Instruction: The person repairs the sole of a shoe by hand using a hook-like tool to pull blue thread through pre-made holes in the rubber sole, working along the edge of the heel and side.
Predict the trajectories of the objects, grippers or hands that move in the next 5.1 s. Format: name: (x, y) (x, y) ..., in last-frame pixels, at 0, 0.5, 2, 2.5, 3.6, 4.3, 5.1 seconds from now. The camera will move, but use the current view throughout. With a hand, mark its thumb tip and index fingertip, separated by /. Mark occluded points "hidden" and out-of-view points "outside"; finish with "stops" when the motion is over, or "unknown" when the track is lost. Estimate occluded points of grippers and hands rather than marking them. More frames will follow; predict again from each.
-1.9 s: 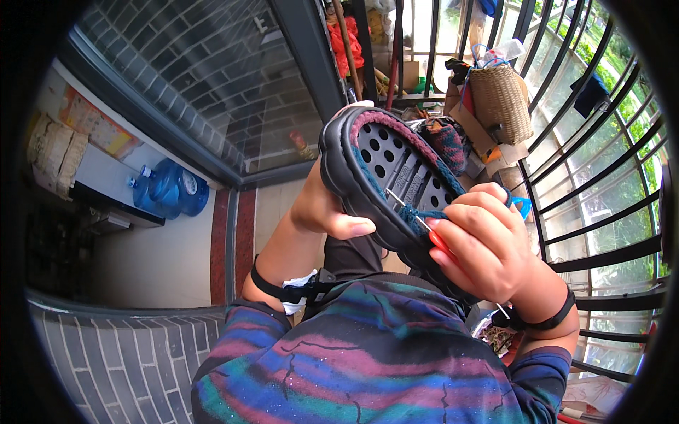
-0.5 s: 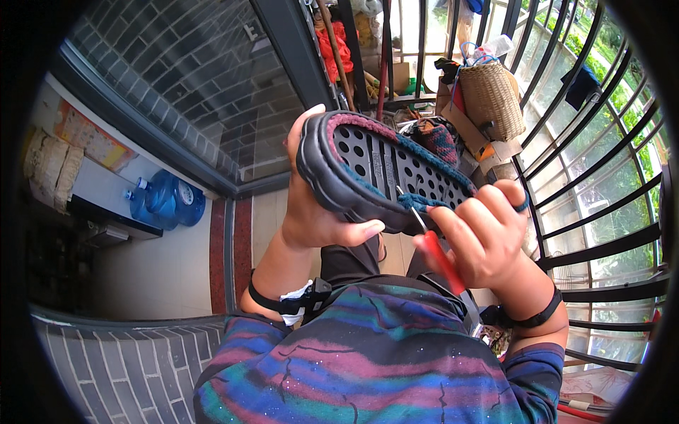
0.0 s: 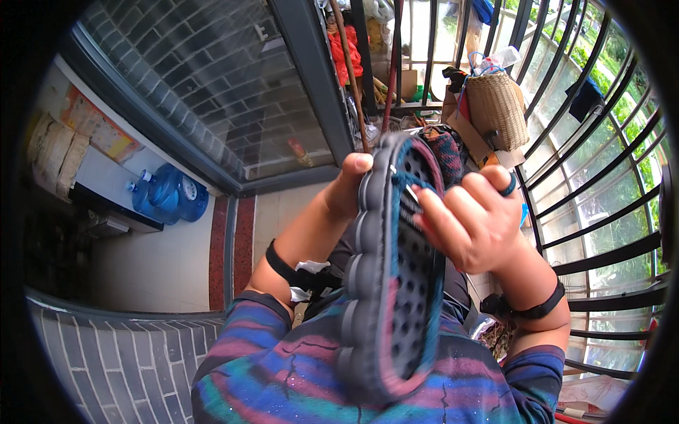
black rubber shoe sole with yarn trim: (395, 260) (385, 276) (390, 200) (396, 205) (397, 191) (398, 194) (396, 207)
red-handled crochet hook: (430, 219) (489, 230) (488, 264) (489, 265) (473, 295) (474, 304) (480, 292)
teal and maroon yarn strand: (416, 182) (418, 213) (439, 256) (438, 262) (436, 266) (437, 274) (434, 274)
left hand: (364, 156)/(414, 169) (353, 183)/(418, 193) (281, 273)/(253, 229) (248, 297)/(231, 260) (248, 179)/(278, 121) (249, 180)/(284, 130) (276, 175)/(312, 141)
right hand: (421, 217)/(425, 195) (457, 228)/(428, 235) (478, 286)/(459, 265) (481, 293)/(467, 270) (449, 310)/(443, 276) (452, 314)/(445, 285) (463, 317)/(450, 284)

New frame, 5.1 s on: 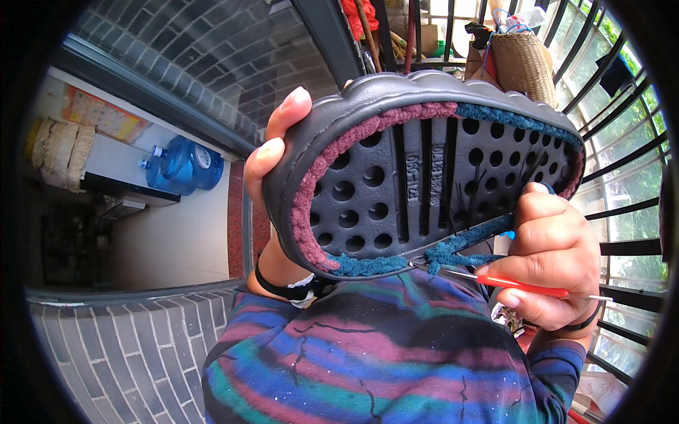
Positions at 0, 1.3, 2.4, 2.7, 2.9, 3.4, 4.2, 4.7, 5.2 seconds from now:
black rubber shoe sole with yarn trim: (424, 172) (428, 163) (430, 144) (431, 132) (445, 131) (435, 117) (438, 189) (432, 171) (434, 146)
red-handled crochet hook: (520, 286) (508, 286) (477, 276) (479, 237) (489, 247) (484, 243) (526, 213) (486, 247) (475, 232)
teal and maroon yarn strand: (469, 259) (468, 243) (470, 239) (478, 174) (570, 159) (466, 141) (464, 197) (468, 203) (469, 155)
left hand: (281, 136)/(323, 94) (361, 189)/(305, 128) (393, 190)/(278, 86) (441, 207)/(306, 67) (457, 201)/(336, 68) (453, 191)/(334, 45) (391, 216)/(401, 90) (391, 213)/(394, 72) (413, 212)/(383, 56)
right hand: (497, 315)/(486, 271) (487, 299)/(483, 264) (474, 256)/(480, 248) (489, 206)/(496, 175) (478, 180)/(483, 155) (465, 195)/(474, 133) (519, 220)/(485, 213) (464, 255)/(476, 215) (455, 232)/(487, 158)

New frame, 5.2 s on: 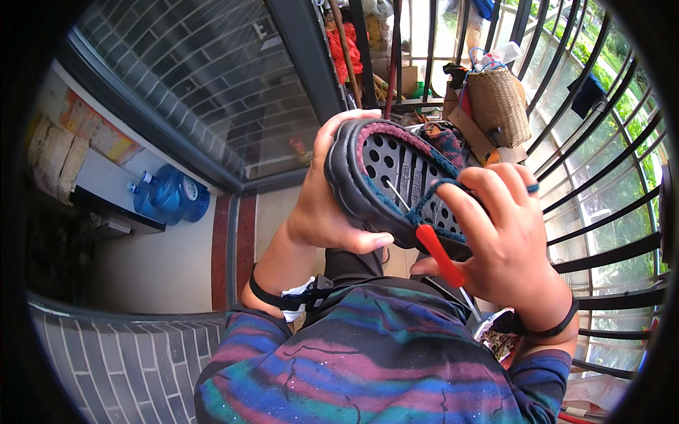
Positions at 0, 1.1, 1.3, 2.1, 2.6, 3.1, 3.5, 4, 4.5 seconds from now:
black rubber shoe sole with yarn trim: (403, 185) (406, 158) (397, 156) (407, 259) (405, 261) (410, 261) (413, 253) (387, 256) (373, 269)
red-handled crochet hook: (440, 255) (449, 240) (453, 226) (435, 266) (455, 285) (453, 282) (458, 279) (429, 226) (476, 215)
teal and maroon yarn strand: (433, 191) (436, 178) (439, 186) (420, 207) (421, 223) (430, 234) (425, 224) (414, 196) (411, 202)
left hand: (387, 241)/(362, 108) (415, 220)/(334, 104) (405, 211)/(327, 91) (352, 191)/(397, 154) (349, 207)/(397, 150) (354, 207)/(400, 148) (352, 209)/(393, 138) (331, 157)/(418, 152) (310, 167)/(429, 171)
right hand: (424, 257)/(447, 192) (419, 232)/(453, 183) (434, 211)/(457, 198) (418, 243)/(423, 219) (414, 288)/(428, 240) (430, 277)/(418, 252) (426, 266)/(422, 243) (426, 238)/(420, 208) (466, 215)/(424, 217)

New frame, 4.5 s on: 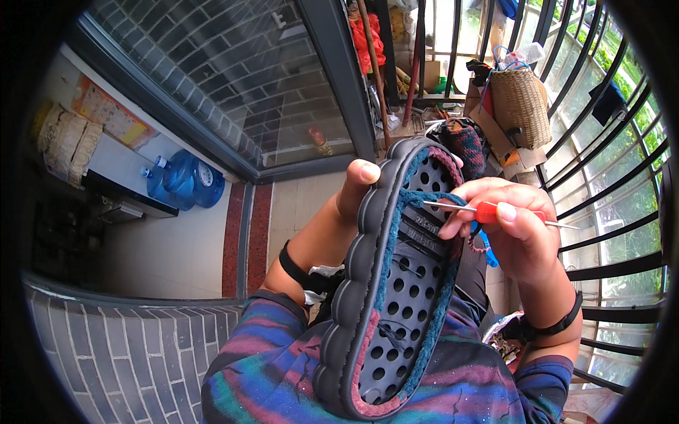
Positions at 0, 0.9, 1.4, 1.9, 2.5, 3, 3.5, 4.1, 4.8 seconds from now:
black rubber shoe sole with yarn trim: (398, 265) (436, 184) (432, 241) (430, 250) (443, 250) (448, 252) (447, 258) (448, 271) (450, 261)
red-handled crochet hook: (507, 214) (487, 222) (476, 272) (454, 289) (475, 288) (486, 288) (481, 293) (477, 307) (488, 307)
teal and maroon yarn strand: (442, 197) (464, 177) (479, 227) (473, 239) (455, 273) (456, 282) (454, 286) (450, 296) (459, 296)
left hand: (340, 155)/(456, 166) (401, 201)/(391, 116) (398, 275)/(412, 209) (391, 288)/(406, 264) (416, 286)/(421, 271) (414, 293)/(420, 278) (413, 296)/(419, 284) (414, 298)/(419, 295) (421, 297)/(424, 294)
right hand: (498, 214)/(454, 214) (461, 237)/(486, 193) (460, 273)/(457, 263) (442, 290)/(442, 271) (461, 289)/(458, 279) (479, 290)/(465, 294) (471, 297)/(471, 299) (467, 311)/(462, 303) (476, 311)/(471, 302)

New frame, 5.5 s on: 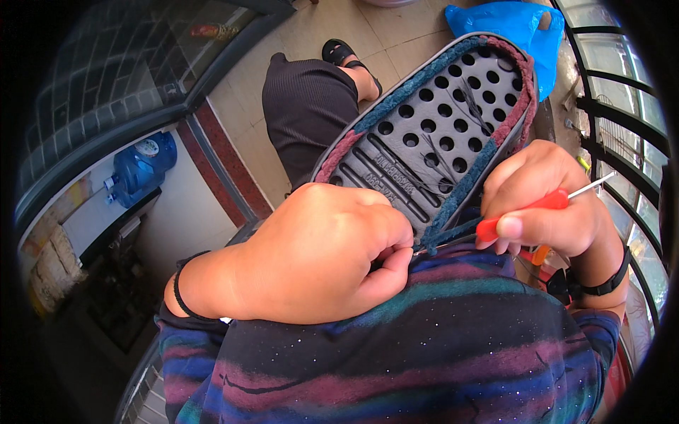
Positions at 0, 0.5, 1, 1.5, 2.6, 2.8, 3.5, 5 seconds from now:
black rubber shoe sole with yarn trim: (422, 148) (430, 155) (424, 158) (428, 156) (434, 162) (438, 167) (436, 160) (418, 92)
red-handled crochet hook: (522, 215) (521, 246) (506, 276) (527, 254) (536, 221) (537, 230) (500, 308) (465, 230)
teal and maroon yarn strand: (456, 231) (459, 243) (455, 242) (467, 238) (469, 240) (470, 245) (468, 260) (450, 168)
left hand: (392, 254)/(396, 255) (394, 260)/(399, 259) (399, 258)/(398, 256) (403, 252)/(405, 248) (403, 259)/(413, 255) (405, 261)/(413, 257) (405, 268)/(413, 254) (380, 186)/(372, 168)
right hand: (506, 237)/(492, 243) (502, 265)/(517, 255) (484, 278)/(486, 262) (506, 268)/(499, 250) (518, 248)/(513, 251) (521, 262)/(545, 257) (493, 302)/(493, 285) (453, 221)/(463, 193)

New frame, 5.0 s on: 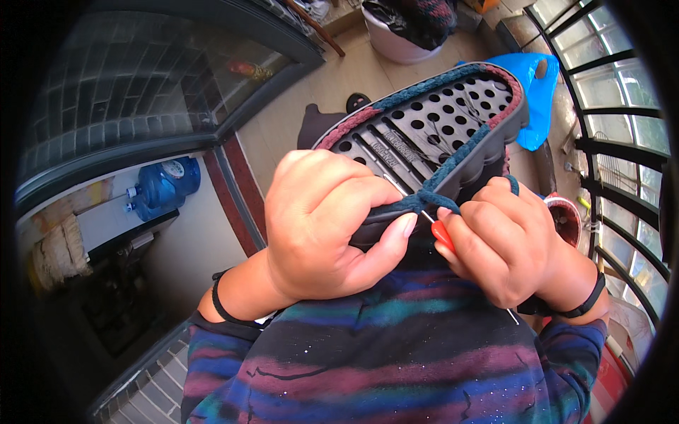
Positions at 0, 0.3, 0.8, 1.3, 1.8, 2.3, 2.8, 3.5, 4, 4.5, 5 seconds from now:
black rubber shoe sole with yarn trim: (419, 146) (416, 163) (412, 177) (411, 177) (406, 171) (426, 181) (430, 183) (427, 186) (428, 181) (430, 172) (422, 138)
red-handled crochet hook: (454, 248) (464, 260) (510, 264) (493, 232) (484, 262) (470, 254) (506, 237) (504, 257) (491, 281) (480, 276) (461, 234)
teal and maroon yarn strand: (442, 201) (441, 211) (448, 227) (435, 230) (433, 236) (441, 220) (458, 244) (457, 251) (459, 254) (464, 241) (448, 185)
left hand: (391, 213)/(386, 197) (384, 226)/(376, 212) (375, 242)/(375, 223) (377, 246)/(378, 230) (379, 247)/(380, 234) (394, 255)/(389, 238) (408, 260)/(409, 255) (405, 259)/(406, 258) (411, 262)/(405, 256) (417, 252)/(415, 243) (387, 203)/(374, 181)
right hand: (446, 243)/(452, 219) (452, 262)/(449, 229) (484, 268)/(475, 244) (472, 239)/(463, 245) (455, 267)/(457, 251) (448, 254)/(447, 236) (489, 249)/(487, 254) (482, 270)/(505, 262) (473, 282)/(482, 268) (469, 266)/(473, 251) (443, 219)/(458, 205)

